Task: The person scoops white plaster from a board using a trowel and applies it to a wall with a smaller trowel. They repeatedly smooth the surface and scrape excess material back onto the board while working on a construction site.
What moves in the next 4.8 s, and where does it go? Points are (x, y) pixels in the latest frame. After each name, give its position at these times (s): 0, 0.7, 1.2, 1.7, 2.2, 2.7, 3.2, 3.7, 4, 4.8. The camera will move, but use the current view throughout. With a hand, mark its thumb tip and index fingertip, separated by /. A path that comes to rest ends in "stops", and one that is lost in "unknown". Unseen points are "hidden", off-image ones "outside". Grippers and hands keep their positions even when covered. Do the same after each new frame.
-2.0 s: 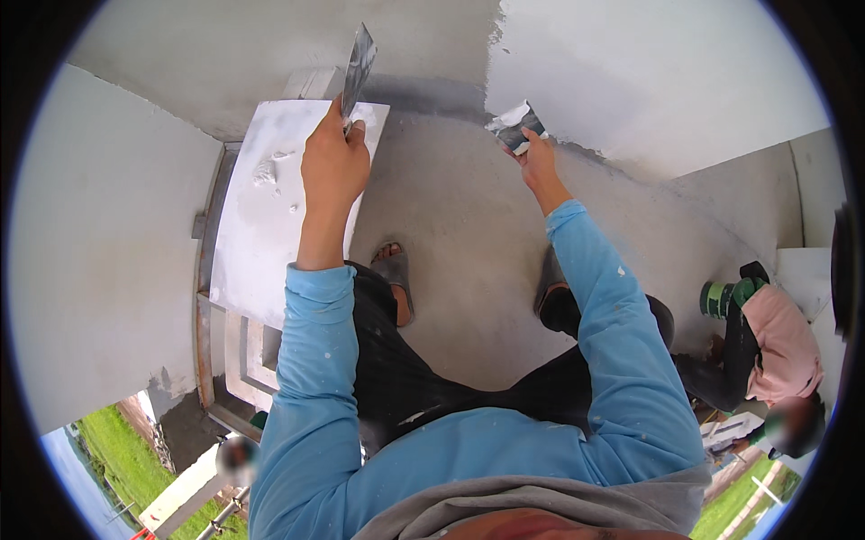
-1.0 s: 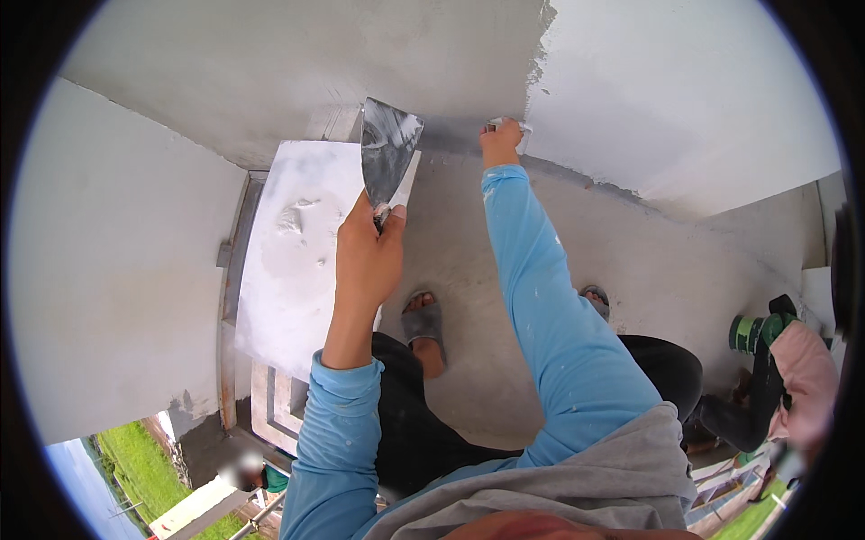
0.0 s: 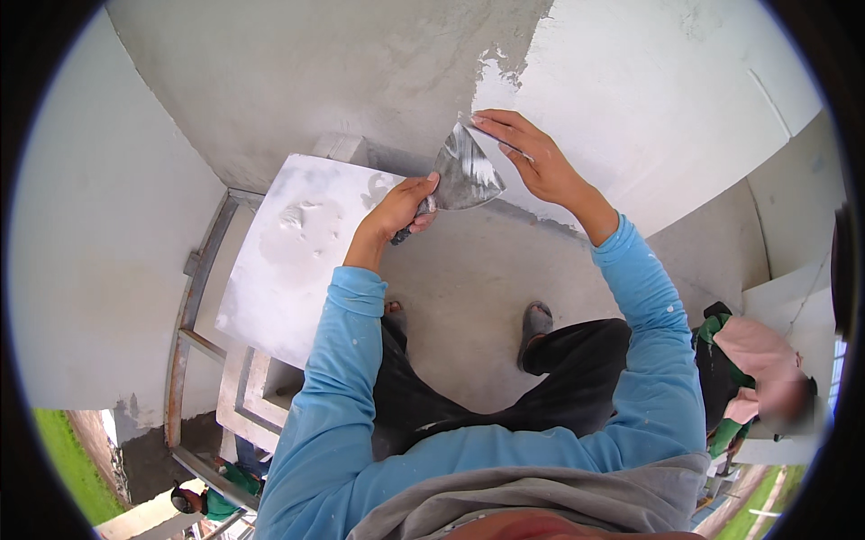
wide metal putty knife with black handle: (459, 178) (375, 146) (399, 154) (395, 148) (408, 147) (426, 145) (468, 156) (435, 148) (448, 150) (404, 155)
small blue rectangular scraper: (480, 124) (495, 215) (474, 195) (508, 124) (505, 27) (526, 197) (516, 169) (526, 45) (503, 108) (486, 132)
left hand: (441, 172)/(443, 201) (362, 162)/(384, 178) (380, 166)/(406, 183) (377, 163)/(400, 179) (396, 153)/(410, 176) (408, 148)/(422, 179) (433, 175)/(454, 145) (425, 172)/(422, 156) (433, 176)/(437, 159) (401, 181)/(396, 192)
right hand: (511, 147)/(481, 118) (498, 213)/(497, 210) (470, 189)/(473, 190) (479, 117)/(485, 112) (504, 31)/(499, 24) (544, 205)/(525, 183) (527, 166)/(516, 155) (528, 61)/(517, 36) (502, 118)/(496, 96) (484, 142)/(478, 123)

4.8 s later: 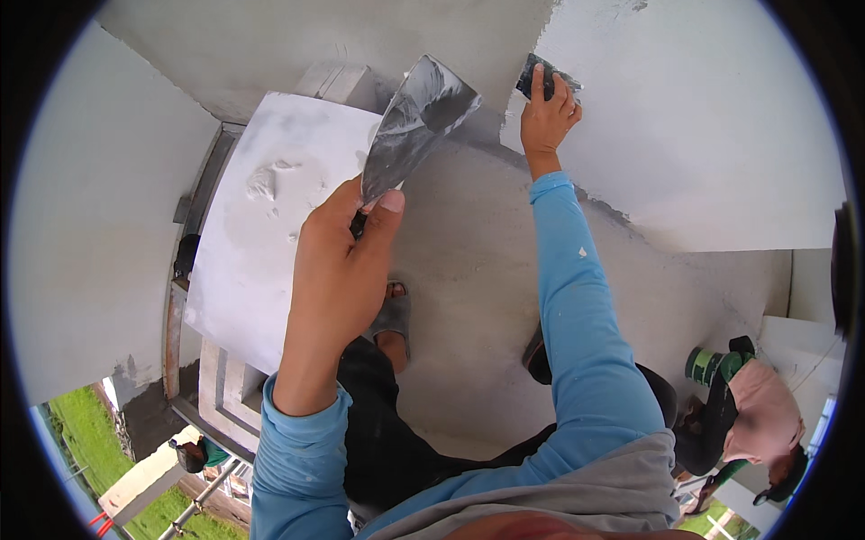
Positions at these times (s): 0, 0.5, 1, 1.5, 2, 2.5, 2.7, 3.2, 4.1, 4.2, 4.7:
wide metal putty knife with black handle: (412, 131) (402, 139) (414, 145) (457, 118) (410, 146) (420, 133) (452, 119) (528, 289) (216, 293) (217, 297) (268, 175)
small blue rectangular scraper: (546, 82) (501, 161) (502, 144) (618, 30) (504, 172) (554, 104) (626, 45) (607, 287) (587, 256) (574, 267) (553, 278)
left hand: (400, 192)/(392, 202) (422, 197)/(417, 212) (420, 196)/(416, 219) (439, 171)/(432, 199) (417, 193)/(417, 217) (417, 181)/(413, 206) (438, 156)/(437, 185) (509, 244)/(476, 286) (208, 305)/(211, 314) (204, 308)/(204, 317) (253, 168)/(246, 177)
right hand: (540, 96)/(537, 68) (496, 168)/(503, 161) (504, 133)/(508, 138) (583, 12)/(580, 18) (511, 168)/(509, 168) (548, 89)/(547, 91) (617, 42)/(605, 30) (615, 300)/(604, 302) (608, 269)/(583, 248) (596, 276)/(571, 256) (579, 289)/(550, 268)

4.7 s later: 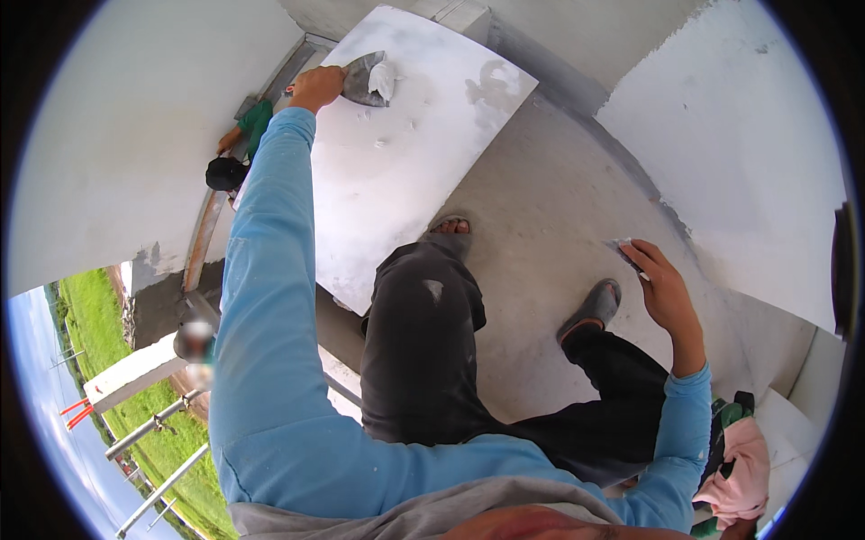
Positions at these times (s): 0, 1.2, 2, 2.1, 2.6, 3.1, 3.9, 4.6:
wide metal putty knife with black handle: (359, 81) outside (700, 305) (697, 301) (699, 260) (681, 188) (623, 51) (628, 55)
small blue rectangular scraper: (627, 256) (640, 233) (720, 355) (717, 348) (724, 322) (727, 308) hidden (711, 68)
left hand: (346, 71)/(335, 78) (162, 17)/(148, 15) (683, 274)/(748, 282) (673, 264)/(741, 282) (637, 195)/(732, 237) (624, 183)/(684, 163) (636, 108)/(631, 113) (635, 110)/(632, 111)
right hand: (647, 276)/(629, 246) (646, 250)/(641, 220) (735, 353)/(739, 318) (733, 349)/(733, 308) (731, 336)/(738, 286) (730, 327)/(734, 304) unknown

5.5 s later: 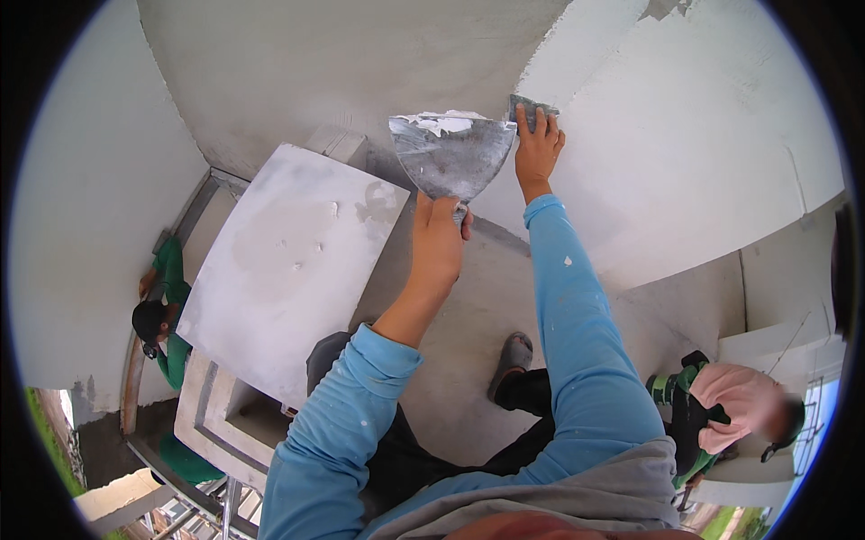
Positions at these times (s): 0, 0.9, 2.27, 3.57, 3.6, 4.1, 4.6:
wide metal putty knife with black handle: (454, 162) (517, 220) (498, 232) (503, 193) (505, 194) (496, 188) (508, 189)
small blue rectangular scraper: (532, 115) (625, 253) (586, 251) hidden hidden (547, 76) outside
left hand: (451, 194)/(455, 192) (489, 233)/(500, 233) (524, 238)/(509, 276) (490, 205)/(496, 227) (490, 205)/(497, 229) (477, 195)/(488, 222) (485, 201)/(495, 224)
right hand: (532, 132)/(522, 106) (637, 258)/(624, 233) (602, 262)/(589, 250) unknown

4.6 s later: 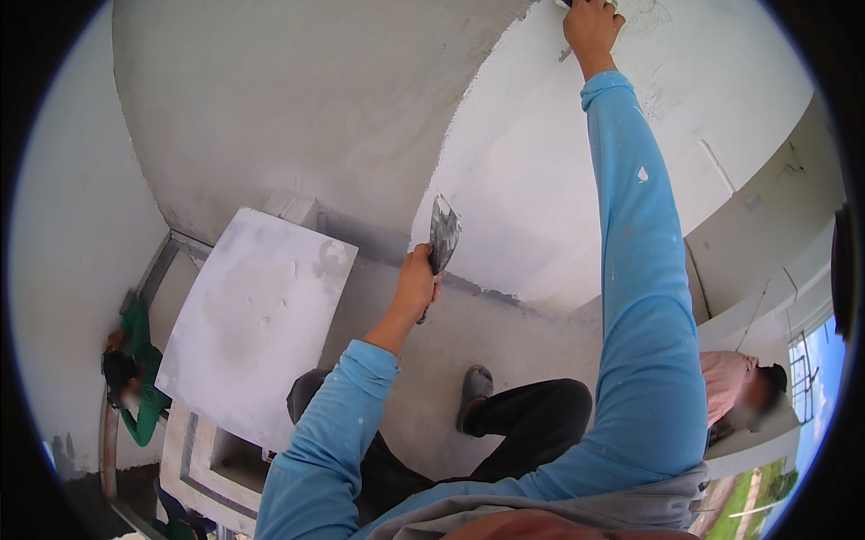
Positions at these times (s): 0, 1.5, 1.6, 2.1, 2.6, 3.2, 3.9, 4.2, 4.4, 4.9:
wide metal putty knife with black handle: (442, 236) (399, 209) (395, 204) (403, 209) (417, 217) (411, 214) (419, 218) stops
small blue rectangular scraper: (572, 3) (512, 134) (551, 47) (524, 32) (446, 148) (549, 29) (473, 163) (474, 196) (543, 88) (550, 115)
left hand: (423, 248)/(435, 267) (391, 215)/(400, 237) (392, 217)/(403, 237) (400, 219)/(411, 240) (401, 223)/(413, 242) (399, 222)/(407, 245) (406, 226)/(414, 245) stops
right hand: (579, 10)/outside (533, 153)/(514, 126) (562, 74)/(556, 44) (542, 47)/(542, 22) (444, 162)/(439, 137) (558, 42)/(556, 17) (481, 177)/(468, 155) (484, 203)/(472, 181) (568, 102)/(537, 79) (564, 121)/(549, 97)

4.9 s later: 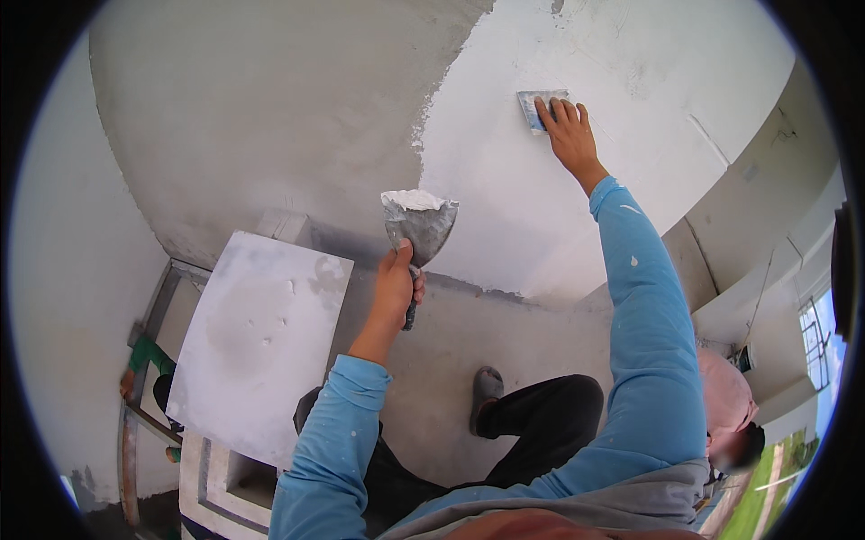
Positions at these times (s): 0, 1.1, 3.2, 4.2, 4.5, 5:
wide metal putty knife with black handle: (419, 232) (421, 232) (407, 231) (406, 252) (420, 268) (275, 277)
small blue rectangular scraper: (543, 111) (575, 26) hidden (463, 274) (476, 289) (407, 296)
left hand: (406, 237)/(416, 261) (407, 239)/(416, 263) (393, 243)/(411, 261) (406, 271)/(406, 251) (388, 286)/(412, 260) (291, 295)/(288, 300)
right hand: (558, 116)/(541, 93) (581, 46)/(577, 21) (536, 95)/(531, 72) (475, 288)/(468, 279) (490, 300)/(475, 278) (409, 299)/(411, 293)

